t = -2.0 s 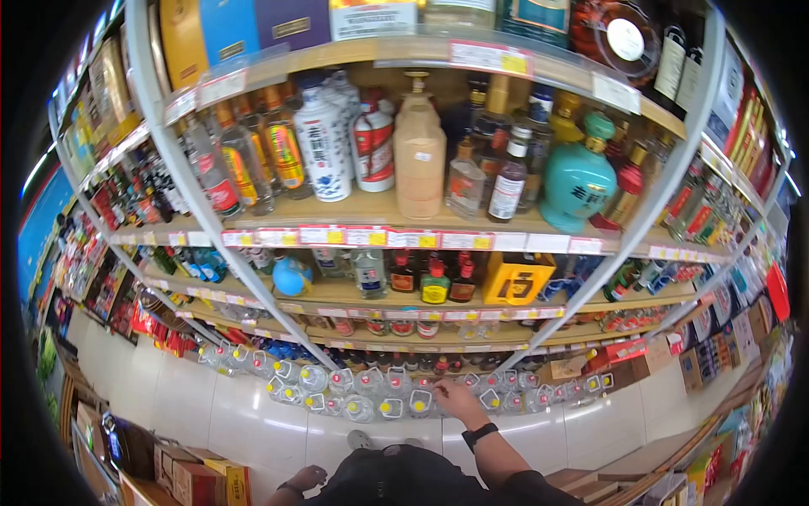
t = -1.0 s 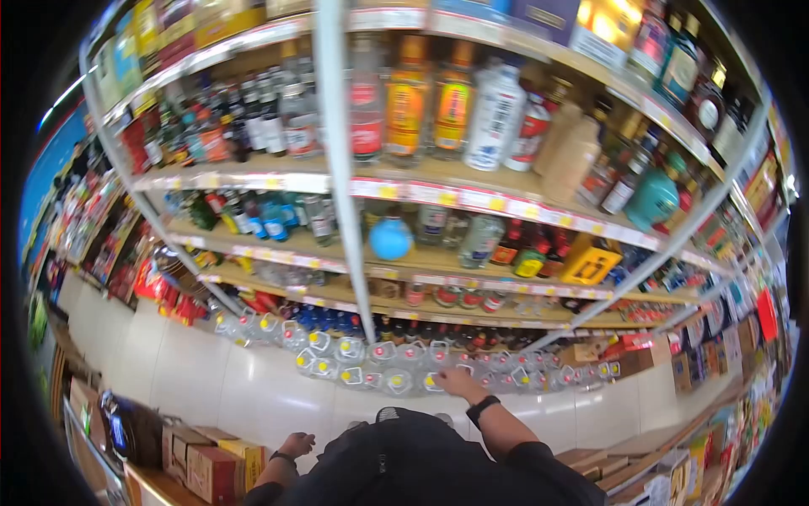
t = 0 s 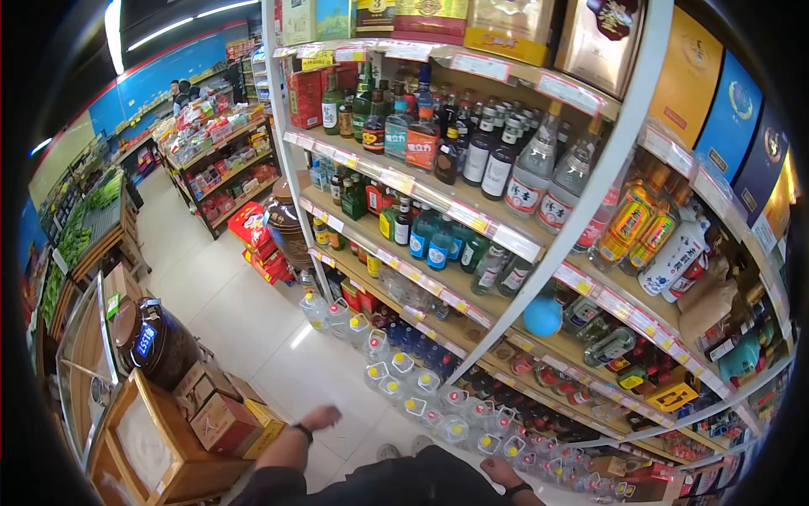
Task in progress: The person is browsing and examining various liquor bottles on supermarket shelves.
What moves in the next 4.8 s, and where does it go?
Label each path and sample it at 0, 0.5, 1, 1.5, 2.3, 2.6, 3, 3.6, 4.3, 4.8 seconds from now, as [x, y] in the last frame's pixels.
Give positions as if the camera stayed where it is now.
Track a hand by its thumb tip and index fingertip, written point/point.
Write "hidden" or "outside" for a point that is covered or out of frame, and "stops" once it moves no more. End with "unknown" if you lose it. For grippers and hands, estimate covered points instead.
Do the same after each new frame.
small dark bottle with gold cap: [447, 158] [447, 158] [446, 162] [449, 165] [505, 339] [520, 357] [492, 372] [397, 342] [317, 349] [374, 234]
left hand: [339, 415]/[339, 417] [415, 193]/[412, 184] [450, 143]/[453, 126] [474, 154]/[463, 142] [529, 316]/[519, 309] [544, 329]/[529, 326] [516, 343]/[502, 341] [401, 341]/[418, 326] [309, 365]/[317, 356] [301, 358]/[305, 359]
right hand: [479, 466]/[483, 466] [503, 475]/[504, 473] [498, 478]/[499, 477] [497, 480]/[497, 479] [535, 408]/[531, 409] [537, 383]/[530, 366] [499, 397]/[498, 377] [395, 368]/[390, 352] [298, 343]/[309, 339] [384, 240]/[398, 231]

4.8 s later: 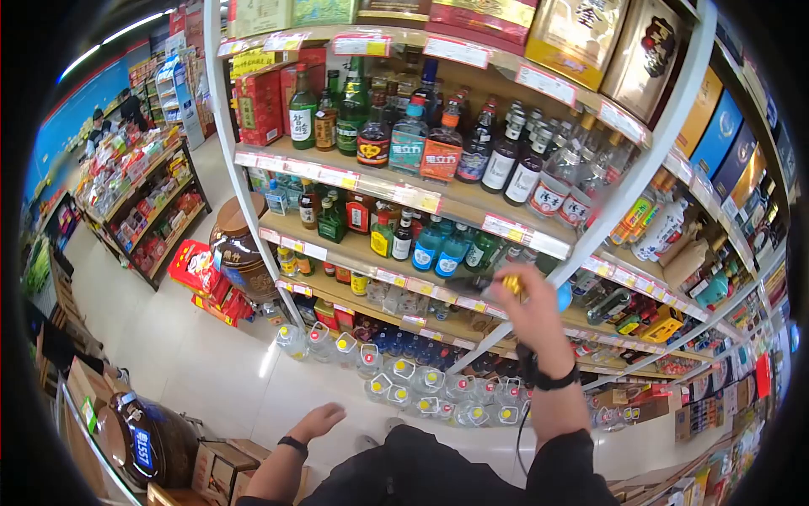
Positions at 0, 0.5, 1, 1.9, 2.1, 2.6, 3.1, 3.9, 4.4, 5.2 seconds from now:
small dark bottle with gold cap: [487, 286] [513, 179] [504, 184] [497, 182] [495, 179] [464, 162] stops
left hand: [344, 415]/[343, 412] [330, 461]/[328, 465] [336, 446]/[335, 450] [297, 406]/[297, 410] [273, 394]/[273, 399] [261, 377]/[262, 381] [254, 380]/[255, 383] [248, 380]/[248, 383] [251, 375]/[253, 380] [251, 386]/[252, 390]
right hand: [491, 288]/[499, 275] [516, 165]/[526, 160] [506, 164]/[515, 155] [504, 168]/[516, 149] [502, 171]/[521, 148] [462, 141]/[473, 120] [440, 125]/[455, 112] stops

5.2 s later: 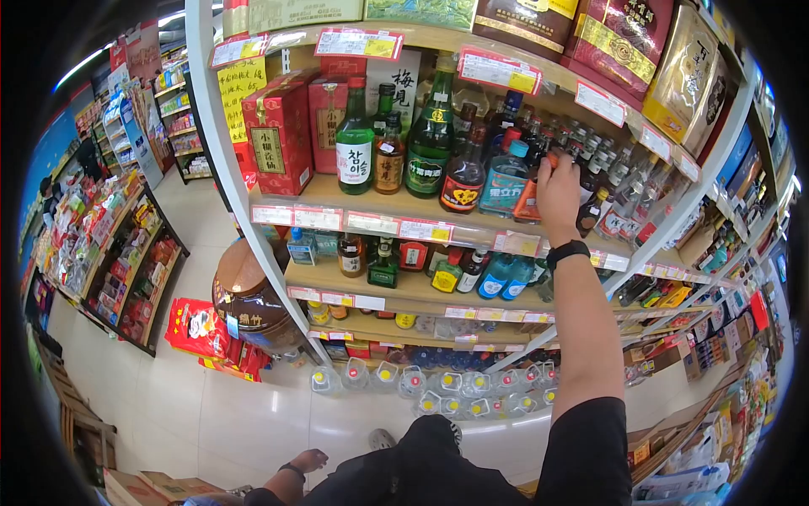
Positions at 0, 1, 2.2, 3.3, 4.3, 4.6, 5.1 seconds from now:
flat bottle with orange label and cap: [531, 196] [531, 195] [528, 195] [534, 197] [539, 207] [548, 212] [560, 208]
left hand: [327, 457]/[325, 459] [337, 459]/[335, 461] [358, 474]/[356, 476] [313, 463]/[312, 465] [299, 432]/[299, 435] [314, 428]/[315, 429] [329, 426]/[329, 428]
right hand: [546, 161]/[555, 152] [548, 162]/[557, 152] [544, 164]/[556, 155] [551, 164]/[559, 154] [557, 192]/[571, 190] [562, 207]/[576, 199] [599, 191]/[603, 194]

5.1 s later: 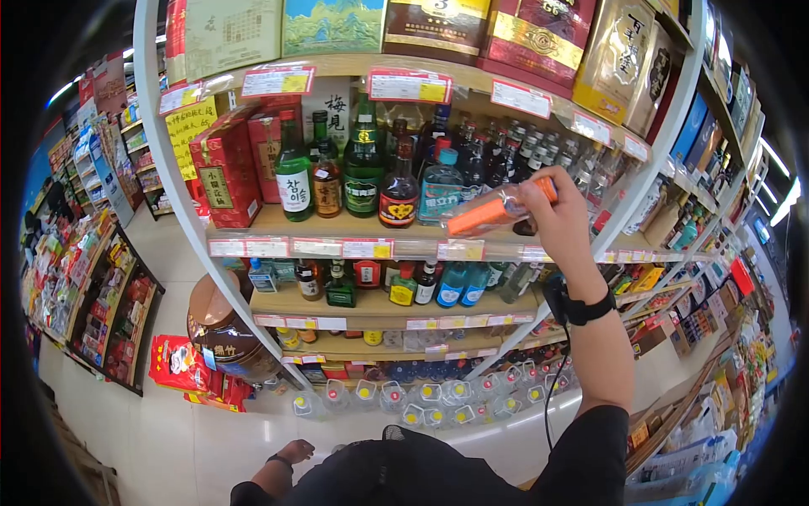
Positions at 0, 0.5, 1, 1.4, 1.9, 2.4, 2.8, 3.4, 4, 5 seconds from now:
flat bottle with orange label and cap: [490, 210] [498, 194] [482, 200] [475, 202] [475, 202] [474, 212] [504, 261] [408, 385] [383, 390] [275, 302]
left hand: [311, 448]/[312, 450] [314, 457]/[313, 456] [312, 457]/[312, 459] [313, 463]/[312, 464] [313, 463]/[312, 466] [325, 455]/[325, 458] [328, 411]/[330, 409] [407, 405]/[397, 377] [386, 406]/[377, 389] [275, 304]/[267, 288]
right hand: [524, 187]/[531, 189] [511, 168]/[524, 168] [484, 169]/[500, 168] [473, 169]/[490, 166] [475, 167]/[492, 161] [483, 194]/[501, 190] [536, 264]/[552, 256] [401, 385]/[409, 373] [386, 394]/[386, 379] [368, 387]/[370, 378]

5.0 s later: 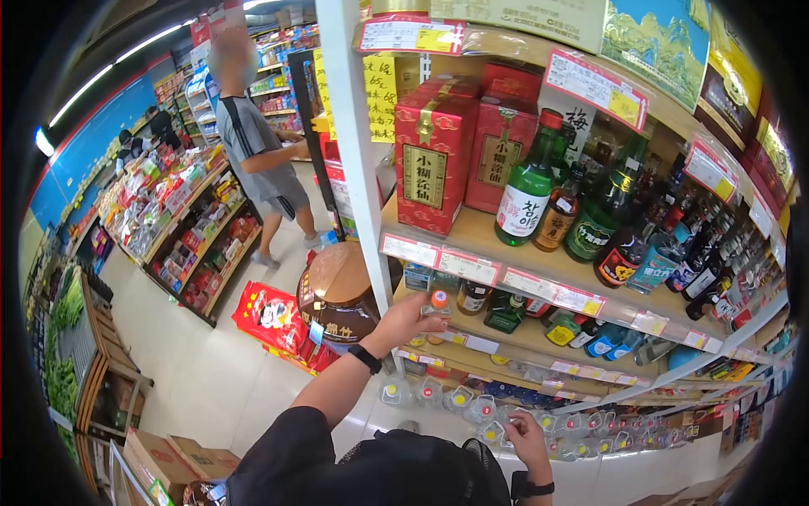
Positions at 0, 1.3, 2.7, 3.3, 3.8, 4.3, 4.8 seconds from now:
flat bottle with orange label and cap: [436, 315] [447, 288] stops
left hand: [441, 322]/[433, 298] [446, 290]/[451, 264] [442, 282]/[436, 257] [443, 284]/[438, 264] [433, 305]/[432, 281] [396, 375]/[397, 357] [400, 378]/[401, 364]
right hand: [505, 426]/[509, 417] [531, 437]/[532, 432] [531, 444]/[532, 439] [550, 439]/[551, 433] [694, 314]/[704, 291] [679, 245]/[686, 220] [674, 245]/[685, 233]

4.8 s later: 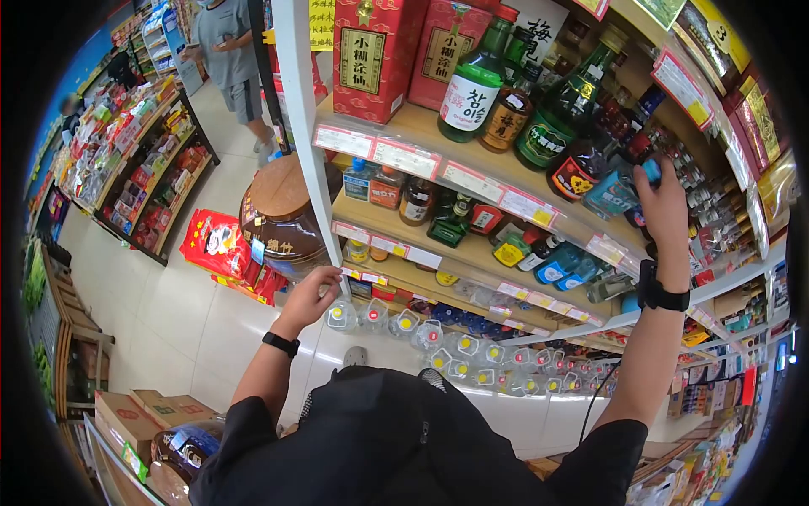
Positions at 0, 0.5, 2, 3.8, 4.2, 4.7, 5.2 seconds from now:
flat bottle with teal label and cap: [618, 191] [670, 255] [350, 190] stops
left hand: [335, 289]/[337, 272] [343, 284]/[347, 274] [284, 352]/[286, 351] [279, 333]/[278, 334] [294, 336]/[294, 338] [320, 346]/[320, 347] [345, 364]/[347, 366]
right hand: [639, 168]/[652, 161] [707, 271]/[717, 259] [339, 173]/[355, 149] [441, 430]/[443, 425] [437, 429]/[434, 431] [470, 424]/[466, 426] [502, 419]/[498, 421]

